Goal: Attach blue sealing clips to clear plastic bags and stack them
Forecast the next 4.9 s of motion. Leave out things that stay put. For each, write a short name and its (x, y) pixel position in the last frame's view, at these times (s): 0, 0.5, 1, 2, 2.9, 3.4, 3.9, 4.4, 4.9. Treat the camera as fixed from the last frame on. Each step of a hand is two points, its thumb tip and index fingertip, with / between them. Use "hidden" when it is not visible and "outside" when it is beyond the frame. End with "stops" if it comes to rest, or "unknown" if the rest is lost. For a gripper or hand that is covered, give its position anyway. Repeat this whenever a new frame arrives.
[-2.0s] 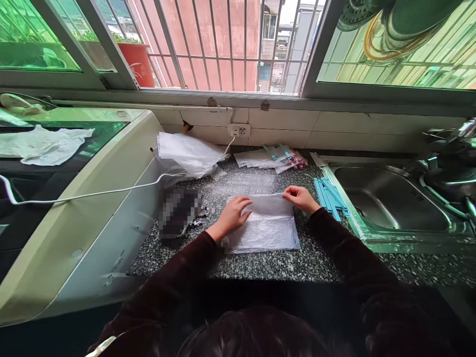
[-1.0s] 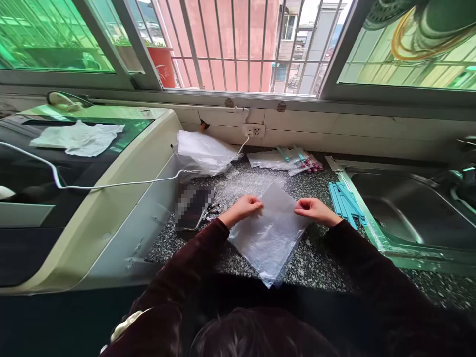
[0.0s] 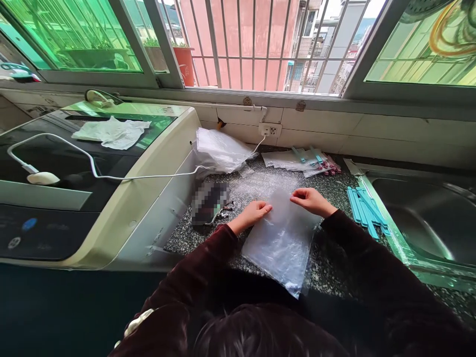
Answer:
clear plastic bag: (281, 238) (287, 220) (284, 207) (285, 219) (275, 239) (270, 234) (268, 241) (281, 225) (275, 226)
left hand: (274, 208)/(270, 215) (260, 203)/(255, 207) (268, 208)/(264, 208) (258, 211)/(260, 211) (288, 222)/(281, 226) (281, 210)/(277, 216) (277, 200)/(275, 206) (285, 220)/(279, 224) (275, 200)/(272, 204)
right hand: (288, 199)/(293, 203) (303, 191)/(306, 195) (314, 194)/(312, 196) (317, 212)/(319, 211) (299, 209)/(302, 209) (294, 204)/(296, 206) (286, 206)/(291, 210) (300, 195)/(302, 199) (281, 222)/(283, 224)

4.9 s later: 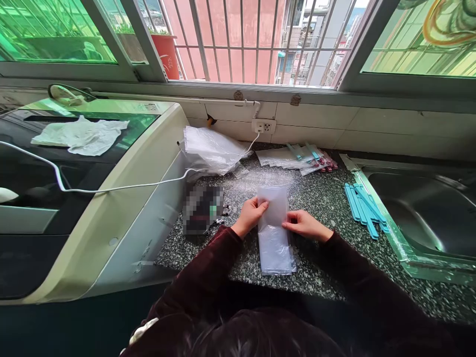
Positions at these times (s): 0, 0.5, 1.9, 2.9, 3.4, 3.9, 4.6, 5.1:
clear plastic bag: (274, 230) (275, 234) (268, 238) (263, 240) (264, 239) (262, 241) (268, 248) (269, 248)
blue sealing clip: hidden hidden (353, 193) (280, 199) (279, 204) (279, 205) (281, 209) (281, 209)
left hand: (274, 203)/(270, 206) (275, 205)/(273, 207) (276, 210)/(272, 210) (270, 210)/(270, 207) (273, 205)/(273, 205) (272, 200)/(271, 207) (268, 196)/(279, 209) (265, 197)/(275, 211)
right hand: (280, 225)/(282, 227) (282, 224)/(280, 224) (360, 200)/(363, 203) (291, 205)/(292, 205) (291, 208)/(292, 208) (288, 211)/(289, 208) (285, 213)/(285, 212) (286, 213)/(286, 212)

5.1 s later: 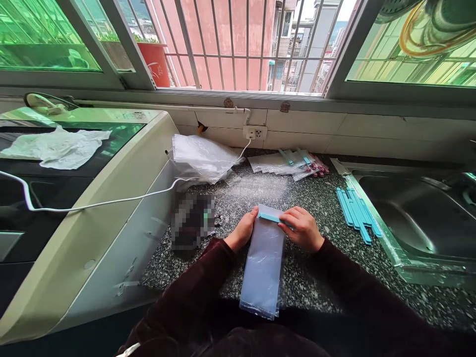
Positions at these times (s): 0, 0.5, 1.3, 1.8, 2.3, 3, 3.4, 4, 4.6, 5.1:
clear plastic bag: (263, 261) (266, 260) (268, 261) (267, 260) (266, 258) (263, 254) (262, 252) (260, 250) stops
blue sealing clip: (274, 218) (274, 218) (274, 218) (275, 216) (277, 214) (289, 212) (294, 211) (297, 207) (296, 204) (293, 203)
left hand: (258, 206)/(269, 220) (261, 207)/(264, 221) (260, 207)/(264, 221) (259, 206)/(263, 219) (257, 205)/(266, 212) (253, 204)/(258, 210) (250, 202)/(255, 208) (245, 200)/(252, 205) (242, 200)/(249, 203) (241, 199)/(248, 201)
right hand: (279, 222)/(279, 221) (280, 221)/(278, 218) (282, 220)/(278, 218) (284, 219)/(280, 215) (289, 216)/(286, 212) (300, 210)/(298, 207) (308, 206)/(308, 204) (319, 201)/(317, 198) (322, 199)/(321, 195) (320, 198)/(318, 195)

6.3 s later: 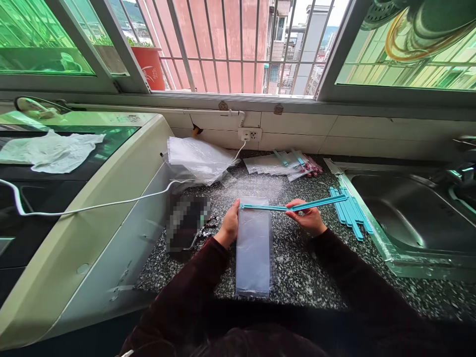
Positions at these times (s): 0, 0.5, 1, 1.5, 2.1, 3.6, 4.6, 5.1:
clear plastic bag: (254, 247) (255, 248) (257, 249) (258, 250) (256, 249) (258, 252) (258, 257) (259, 256)
blue sealing clip: (290, 208) (294, 206) (289, 207) (287, 211) (284, 213) (270, 211) (262, 214) (262, 214)
left hand: (242, 197)/(251, 204) (255, 213)/(255, 213) (257, 213)/(258, 213) (260, 214)/(262, 217) (258, 211)/(258, 214) (259, 213)/(261, 215) (264, 218)/(263, 221) (265, 222)/(265, 223)
right hand: (286, 212)/(286, 209) (289, 209)/(289, 207) (284, 209)/(285, 207) (282, 214)/(282, 212) (279, 216)/(280, 213) (284, 217)/(281, 214) (277, 220)/(273, 217) (277, 219)/(273, 217)

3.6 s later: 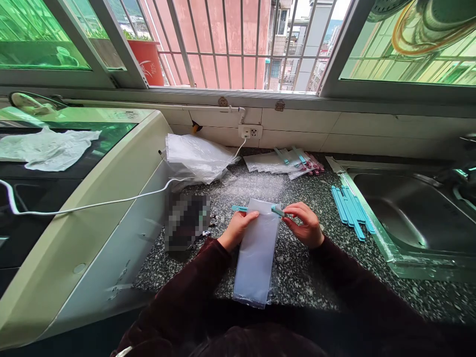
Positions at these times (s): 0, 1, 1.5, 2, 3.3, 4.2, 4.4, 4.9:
clear plastic bag: (257, 252) (258, 257) (259, 256) (255, 260) (252, 257) (258, 249) (263, 242) (262, 244)
blue sealing clip: (271, 210) (262, 214) (262, 213) (260, 215) (266, 218) (270, 211) stops
left hand: (259, 213)/(261, 214) (265, 218)/(263, 220) (265, 221)/(265, 222) (262, 212)/(262, 217) (256, 208)/(252, 217) (266, 221)/(263, 227) (269, 231)/(266, 236) (269, 224)/(267, 225)
right hand: (284, 217)/(282, 214) (277, 220)/(274, 217) (277, 219)/(273, 216) (274, 222)/(272, 220) (273, 226)/(283, 228) (278, 218)/(285, 223) (284, 212)/(290, 217) (282, 214)/(287, 218)

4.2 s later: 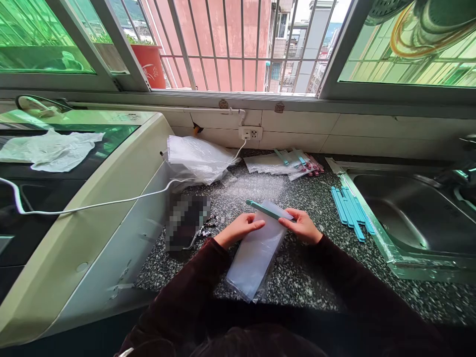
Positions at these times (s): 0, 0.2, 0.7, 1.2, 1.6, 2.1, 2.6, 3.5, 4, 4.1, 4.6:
clear plastic bag: (258, 249) (263, 242) (262, 244) (260, 245) (261, 239) (259, 246) (261, 229) (269, 167) (272, 159) stops
blue sealing clip: (269, 211) (274, 206) (271, 209) (261, 209) (256, 204) (260, 210) (269, 196) (286, 158) (290, 154) stops
left hand: (266, 222)/(263, 227) (268, 231)/(266, 236) (268, 225)/(267, 226) (254, 208)/(254, 211) (249, 205)/(249, 205) (255, 208)/(254, 208) (263, 215)/(261, 214) (248, 172)/(246, 169) (250, 163)/(247, 158) (250, 162)/(248, 158) (250, 172)/(250, 167)
right hand: (277, 219)/(285, 223) (283, 212)/(289, 218) (281, 215)/(286, 218) (274, 222)/(274, 219) (270, 229)/(276, 233) (278, 214)/(278, 208) (284, 203)/(284, 201) (291, 169)/(292, 169) (290, 161)/(292, 163) stops

